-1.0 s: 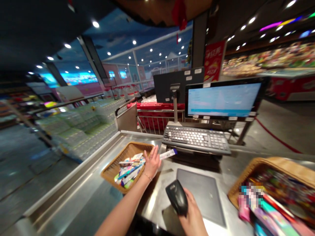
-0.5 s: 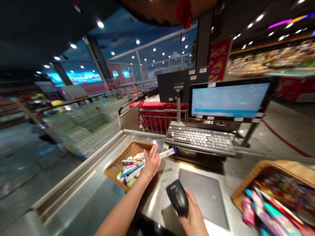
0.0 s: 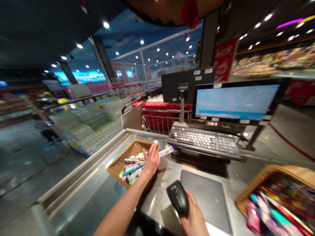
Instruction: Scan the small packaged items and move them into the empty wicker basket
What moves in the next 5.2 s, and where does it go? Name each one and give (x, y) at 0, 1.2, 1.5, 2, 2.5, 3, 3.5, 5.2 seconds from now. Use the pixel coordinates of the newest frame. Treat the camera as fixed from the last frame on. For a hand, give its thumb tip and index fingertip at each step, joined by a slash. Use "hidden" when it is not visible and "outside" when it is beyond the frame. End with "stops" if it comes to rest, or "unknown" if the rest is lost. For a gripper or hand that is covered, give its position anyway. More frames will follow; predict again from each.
slim white package with dark blue end: (164, 152) (155, 150) (153, 150) (151, 151) (151, 151) (150, 158) hidden hidden
left hand: (159, 156)/(159, 153) (150, 155)/(151, 152) (148, 156)/(148, 154) (147, 156)/(146, 154) (146, 156)/(146, 154) (147, 156)/(147, 153) (157, 154)/(157, 152) (200, 165)/(199, 161)

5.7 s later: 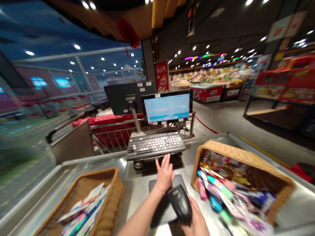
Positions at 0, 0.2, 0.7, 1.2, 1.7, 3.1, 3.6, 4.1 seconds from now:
black handheld barcode scanner: (180, 204) (182, 203) (190, 203) (201, 207) (210, 210) (223, 215) (222, 214) (220, 215)
left hand: (174, 171)/(173, 167) (177, 171)/(177, 168) (188, 173)/(186, 170) (201, 175)/(198, 173) (212, 179)/(209, 175) (216, 181)/(216, 178) (215, 181)/(215, 178) (214, 177)/(214, 176)
right hand: (185, 217)/(181, 197) (187, 217)/(183, 196) (194, 215)/(190, 197) (205, 216)/(201, 197) (213, 220)/(212, 202) (225, 227)/(224, 208) (224, 228)/(223, 208) (223, 231)/(222, 207)

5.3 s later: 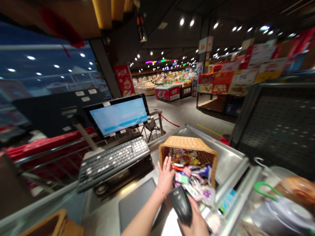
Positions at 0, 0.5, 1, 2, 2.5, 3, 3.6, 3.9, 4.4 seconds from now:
black handheld barcode scanner: (181, 205) (175, 208) (163, 211) (149, 212) (145, 214) (145, 215) (142, 220) (142, 221) (143, 225)
green and pink toothbrush package: (181, 178) (169, 178) (155, 181) (134, 187) (127, 190) (125, 192) (122, 194) (120, 196) (117, 198)
left hand: (173, 176)/(175, 173) (160, 182)/(163, 176) (148, 186)/(150, 181) (128, 195)/(129, 187) (120, 201)/(121, 193) (119, 203)/(119, 193) (117, 206)/(116, 196) (115, 207)/(114, 197) (110, 209)/(110, 199)
right hand: (184, 215)/(180, 198) (179, 217)/(175, 201) (167, 223)/(162, 205) (155, 221)/(150, 204) (151, 223)/(145, 207) (150, 222)/(144, 208) (147, 228)/(138, 217) (146, 230)/(137, 219) outside/(140, 219)

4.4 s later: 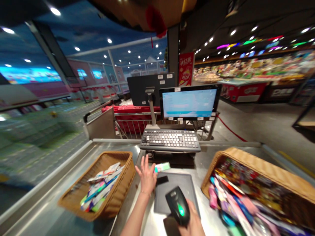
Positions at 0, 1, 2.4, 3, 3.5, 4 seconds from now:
black handheld barcode scanner: (178, 205) (169, 207) (157, 208) (152, 212) (150, 212) (149, 213)
green and pink toothbrush package: (161, 168) (150, 166) (138, 167) (131, 169) (125, 171) (120, 172)
left hand: (155, 172)/(156, 165) (144, 171)/(145, 164) (133, 174)/(132, 166) (125, 176)/(126, 168) (120, 178)/(119, 170) (114, 180)/(113, 172)
right hand: (178, 216)/(176, 199) (170, 216)/(166, 202) (159, 217)/(155, 198) (147, 225)/(151, 203) (148, 221)/(147, 205) (153, 219)/(150, 201)

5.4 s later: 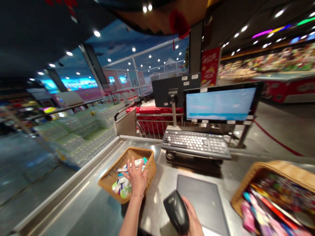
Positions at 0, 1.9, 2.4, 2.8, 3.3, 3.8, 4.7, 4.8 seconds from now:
black handheld barcode scanner: (176, 211) hidden hidden (209, 221) (214, 223) (223, 226) outside outside
left hand: (145, 169)/(144, 162) (172, 168)/(171, 161) (178, 170)/(178, 163) (184, 171)/(184, 163) (190, 173)/(190, 165) (199, 176)/(199, 168) (216, 183)/(217, 175) (219, 185)/(219, 176)

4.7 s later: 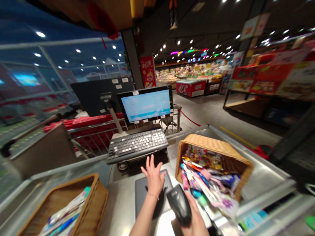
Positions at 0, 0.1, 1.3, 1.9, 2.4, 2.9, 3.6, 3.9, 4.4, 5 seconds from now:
black handheld barcode scanner: (179, 205) (180, 205) (194, 207) (197, 210) (196, 210) (193, 211) (189, 213) (186, 213) (181, 213) (174, 207)
light pink slim package: hidden hidden (195, 176) (195, 176) (195, 176) (185, 176) (176, 172) (168, 172) (159, 174) (152, 176)
left hand: (163, 171)/(163, 164) (165, 172)/(164, 164) (189, 181)/(190, 173) (194, 184)/(193, 179) (189, 182)/(189, 179) (178, 179)/(180, 177) (170, 174)/(171, 175) (163, 173)/(164, 175) (154, 175)/(155, 177) (145, 178)/(147, 179)
right hand: (182, 214)/(178, 196) (183, 215)/(178, 196) (192, 213)/(193, 199) (198, 217)/(196, 201) (196, 220)/(194, 200) unknown

